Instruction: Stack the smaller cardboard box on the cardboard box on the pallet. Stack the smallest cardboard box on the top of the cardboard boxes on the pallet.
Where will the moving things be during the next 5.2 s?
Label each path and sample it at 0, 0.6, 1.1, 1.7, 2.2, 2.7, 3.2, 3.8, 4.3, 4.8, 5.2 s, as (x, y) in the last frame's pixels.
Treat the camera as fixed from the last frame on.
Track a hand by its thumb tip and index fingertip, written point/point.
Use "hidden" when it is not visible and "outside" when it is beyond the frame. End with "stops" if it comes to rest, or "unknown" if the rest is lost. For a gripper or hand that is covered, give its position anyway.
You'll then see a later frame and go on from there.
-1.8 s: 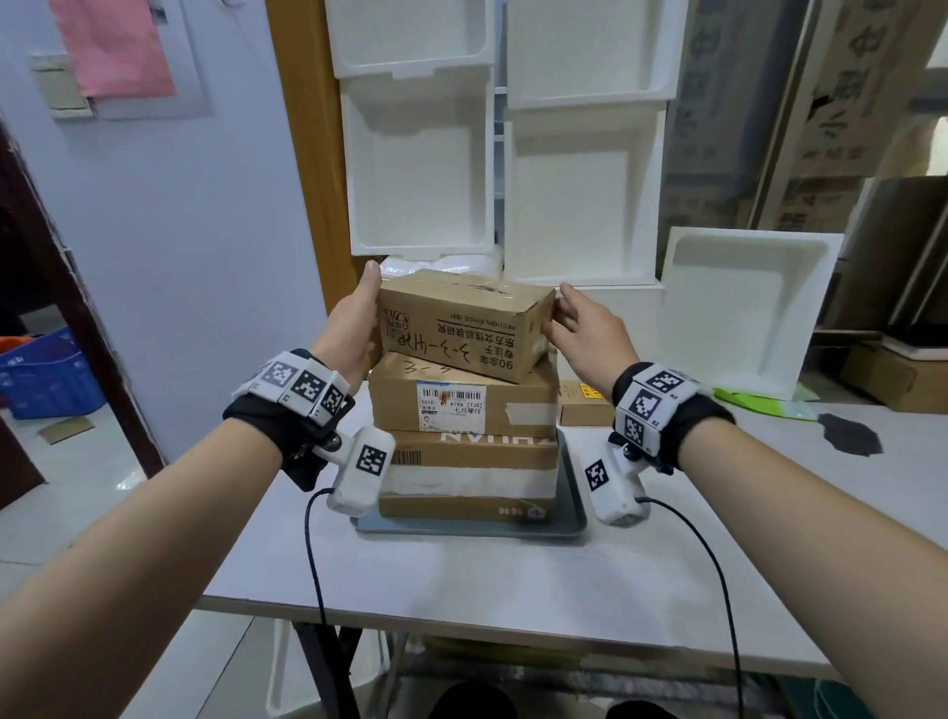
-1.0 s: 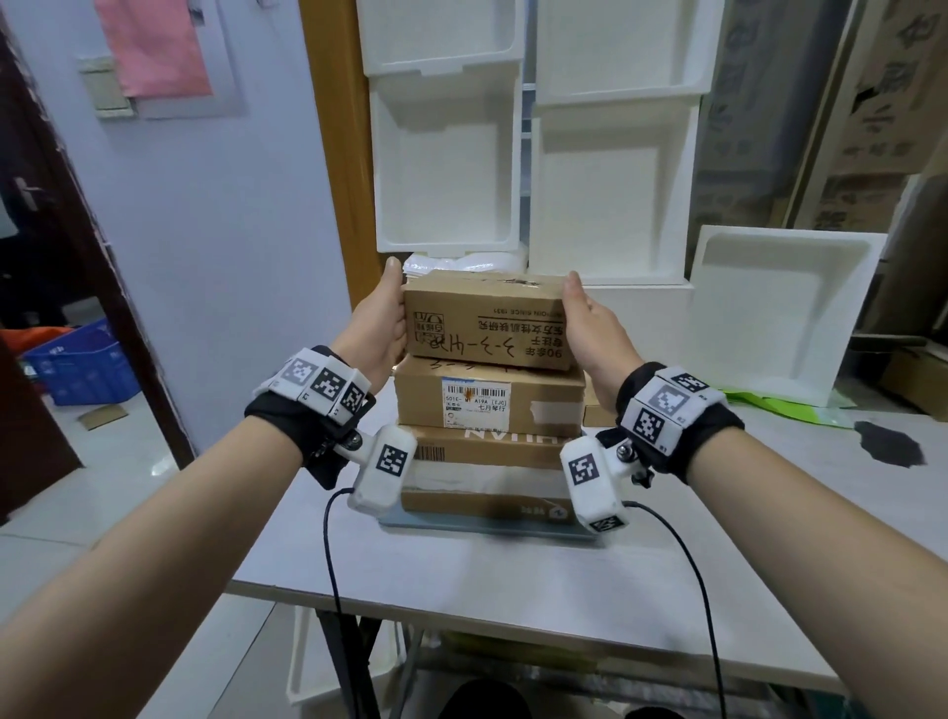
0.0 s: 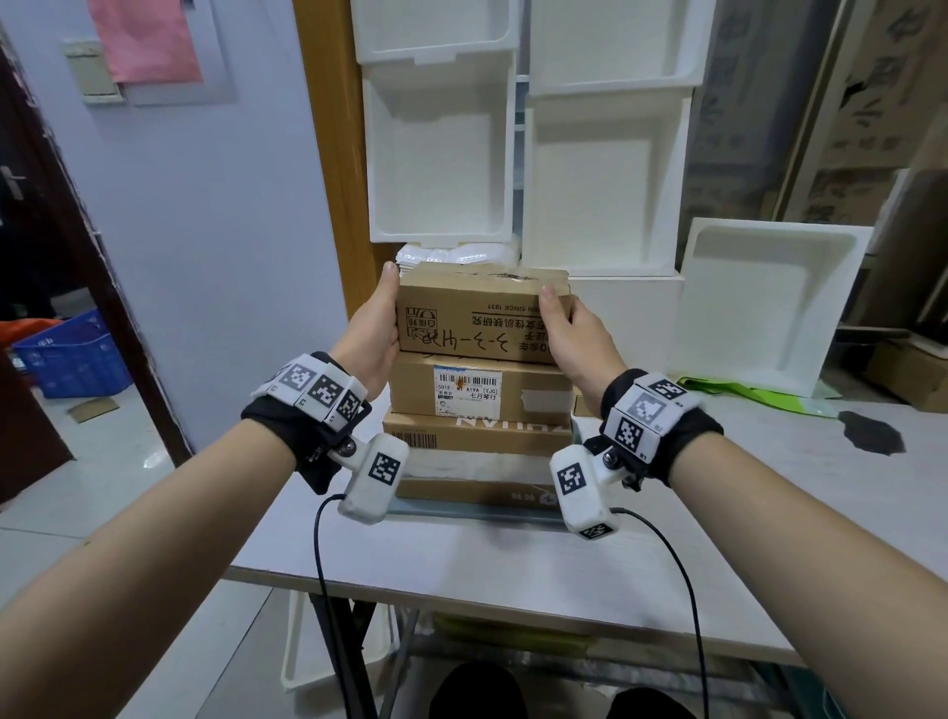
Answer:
small cardboard box with yellow sticker: (597, 397) (597, 397) (597, 397) (597, 397) (597, 397) (597, 397) (629, 386) (676, 272) (622, 215) (502, 246) (487, 255)
left hand: (390, 264)/(410, 288) (427, 138)/(435, 184) (641, 209)/(629, 251) (653, 336)/(624, 370) (618, 348)/(595, 381) (611, 344)/(579, 382) (629, 356)/(639, 368) (678, 234)/(693, 269) (580, 157)/(583, 200) (425, 176)/(428, 233) (411, 189)/(415, 238)
right hand: (543, 282)/(538, 304) (595, 241)/(611, 257) (705, 260)/(670, 299) (706, 349)/(690, 377) (674, 356)/(665, 382) (666, 356)/(657, 381) (698, 344)/(671, 373) (773, 236)/(729, 268) (727, 159)/(678, 213) (574, 195)/(550, 256) (552, 205)/(543, 265)

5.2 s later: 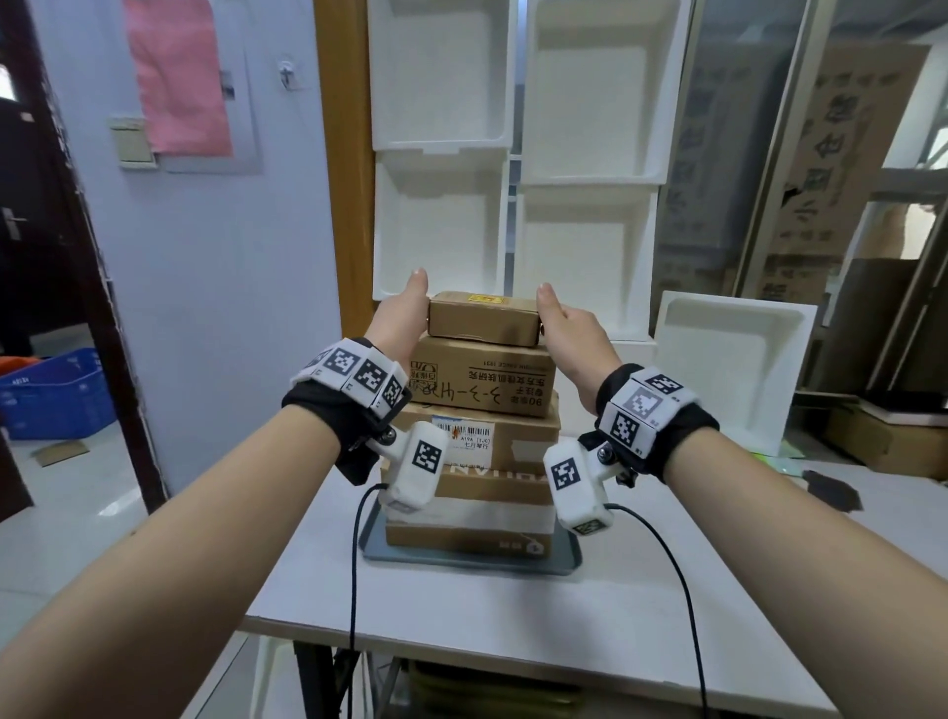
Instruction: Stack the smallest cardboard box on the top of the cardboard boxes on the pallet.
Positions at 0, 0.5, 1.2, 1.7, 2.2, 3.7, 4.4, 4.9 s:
medium cardboard box with Chinese print and handwriting: (483, 377) (483, 377) (480, 374) (482, 372) (482, 372) (586, 381) stops
small cardboard box with yellow sticker: (483, 319) (484, 317) (484, 317) (484, 317) (484, 317) (589, 324) stops
cardboard box with white shipping label: (480, 442) (480, 442) (480, 442) (480, 442) (480, 442) (575, 447) stops
large cardboard box with white tape stripe: (474, 511) (474, 511) (474, 511) (474, 511) (474, 511) (566, 518) (572, 517) (574, 516)
gray-blue plastic tray: (471, 556) (471, 556) (471, 556) (471, 556) (470, 554) (565, 566) stops
left hand: (422, 263)/(420, 302) (395, 307)/(397, 335) (390, 333)/(403, 366) (346, 424)/(361, 451) (348, 444)/(370, 484) (451, 458)/(459, 491) (470, 430)/(516, 452) (472, 433)/(520, 454)
right hand: (541, 283)/(533, 330) (555, 319)/(552, 334) (554, 357)/(535, 377) (584, 414)/(575, 437) (574, 456)/(558, 489) (669, 485)/(638, 512) (674, 461)/(623, 477) (675, 459)/(627, 474)

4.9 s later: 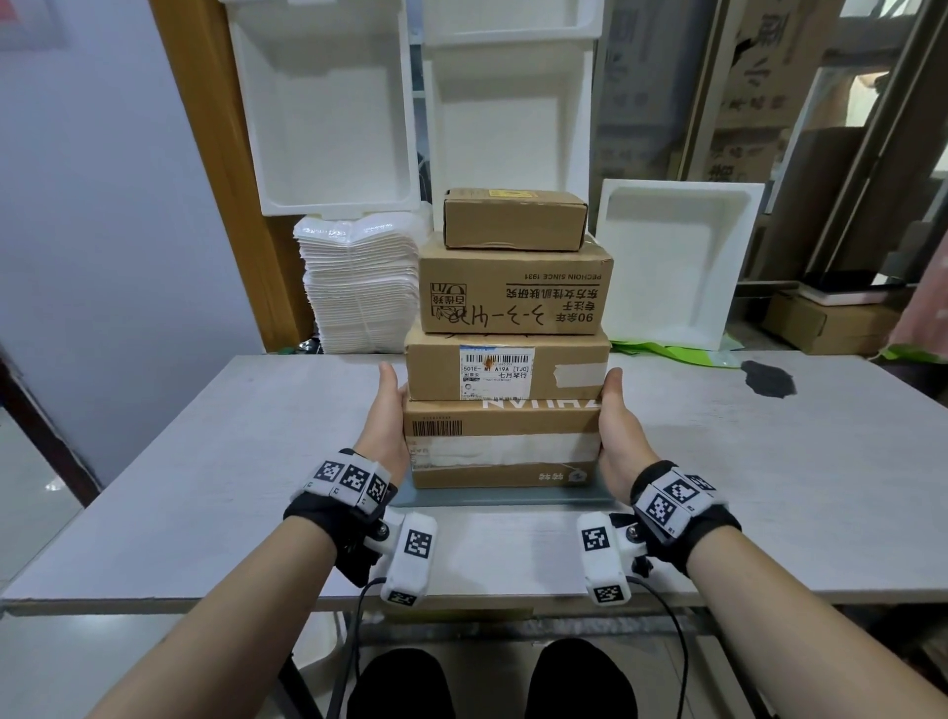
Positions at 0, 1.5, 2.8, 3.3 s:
left hand: (387, 363)/(446, 380) (358, 254)/(399, 278) (413, 167)/(459, 206) (416, 154)/(456, 200)
right hand: (613, 366)/(565, 388) (629, 258)/(566, 288) (591, 178)/(553, 228) (587, 177)/(556, 233)

